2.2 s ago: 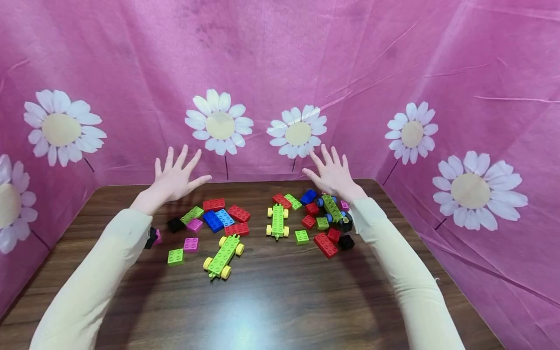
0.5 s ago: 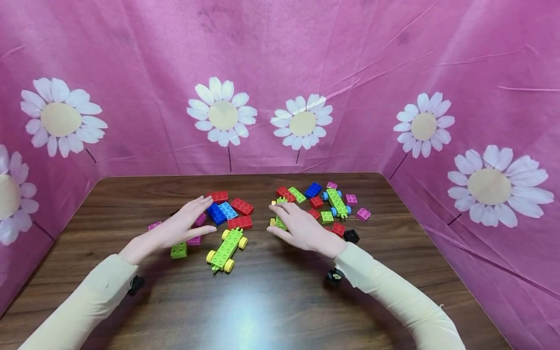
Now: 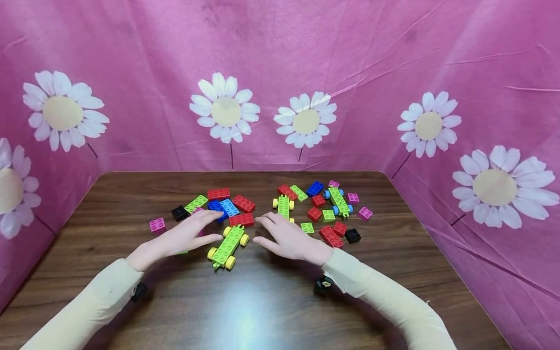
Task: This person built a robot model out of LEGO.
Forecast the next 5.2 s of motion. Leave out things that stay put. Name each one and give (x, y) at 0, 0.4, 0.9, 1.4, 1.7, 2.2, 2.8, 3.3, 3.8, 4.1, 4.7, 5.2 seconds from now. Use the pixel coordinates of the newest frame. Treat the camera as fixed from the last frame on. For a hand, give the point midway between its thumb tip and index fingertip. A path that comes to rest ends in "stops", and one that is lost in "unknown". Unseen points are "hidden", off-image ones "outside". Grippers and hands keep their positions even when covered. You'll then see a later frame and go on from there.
green LEGO car base with yellow wheels: (228, 247) (228, 247) (228, 247) (228, 247) (228, 245) (237, 246) (248, 248) stops
left hand: (225, 228) (224, 235) (218, 247) (217, 256) (217, 255) (228, 258) (243, 264) (247, 266) (241, 241) stops
right hand: (258, 232) (250, 239) (247, 241) (247, 242) (248, 240) (254, 238) (261, 237) (263, 237) (263, 237) (263, 238) (269, 233) (293, 215)

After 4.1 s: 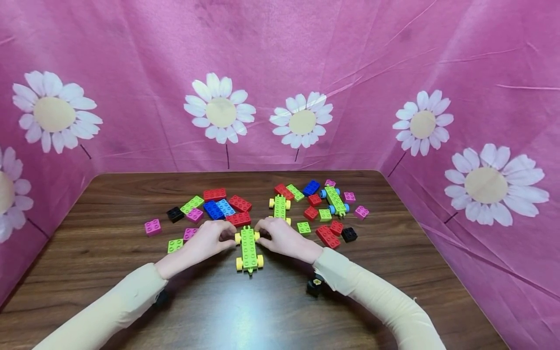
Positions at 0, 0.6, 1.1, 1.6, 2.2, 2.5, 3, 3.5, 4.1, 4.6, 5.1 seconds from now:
pink square LEGO brick: (361, 211) (361, 211) (361, 211) (361, 211) (361, 211) (361, 211) hidden hidden (361, 209) (359, 207) (350, 201)
right hand: (260, 238) (265, 233) (289, 215) (306, 214) (321, 209) (331, 206) (356, 201) (365, 206) (366, 210) (364, 207) (353, 202)

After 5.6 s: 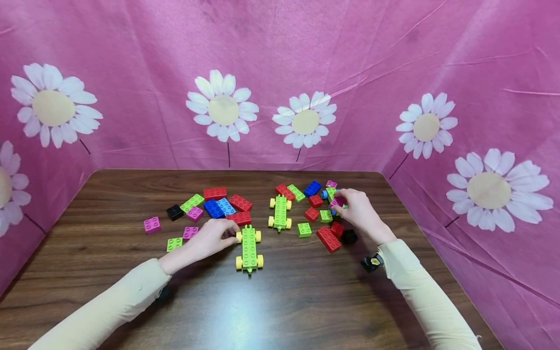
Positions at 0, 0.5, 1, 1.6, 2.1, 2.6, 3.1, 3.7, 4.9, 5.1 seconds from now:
pink square LEGO brick: (336, 204) (318, 206) (303, 208) (287, 217) (273, 224) (261, 231) (254, 234) (251, 235) stops
right hand: (341, 203) (321, 205) (305, 209) (288, 219) (273, 227) (261, 234) (254, 238) stops

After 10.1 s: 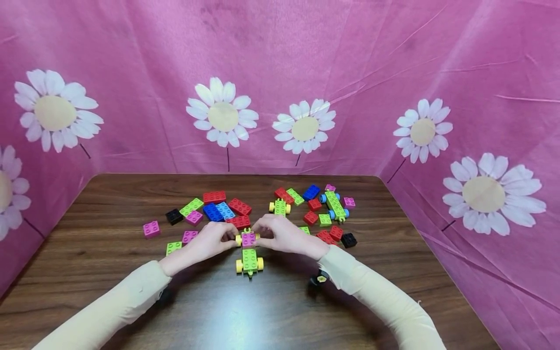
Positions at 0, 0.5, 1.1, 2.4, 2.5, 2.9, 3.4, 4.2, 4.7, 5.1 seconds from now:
lime green rectangular LEGO brick: (295, 196) (295, 196) (295, 196) (289, 189) (288, 188) (288, 188) (276, 198) (255, 229) (251, 232) (248, 235)
right hand: (257, 238) (290, 189) (300, 191) (294, 189) (295, 188) (294, 187) (281, 200) (257, 233) (251, 235) (248, 236)

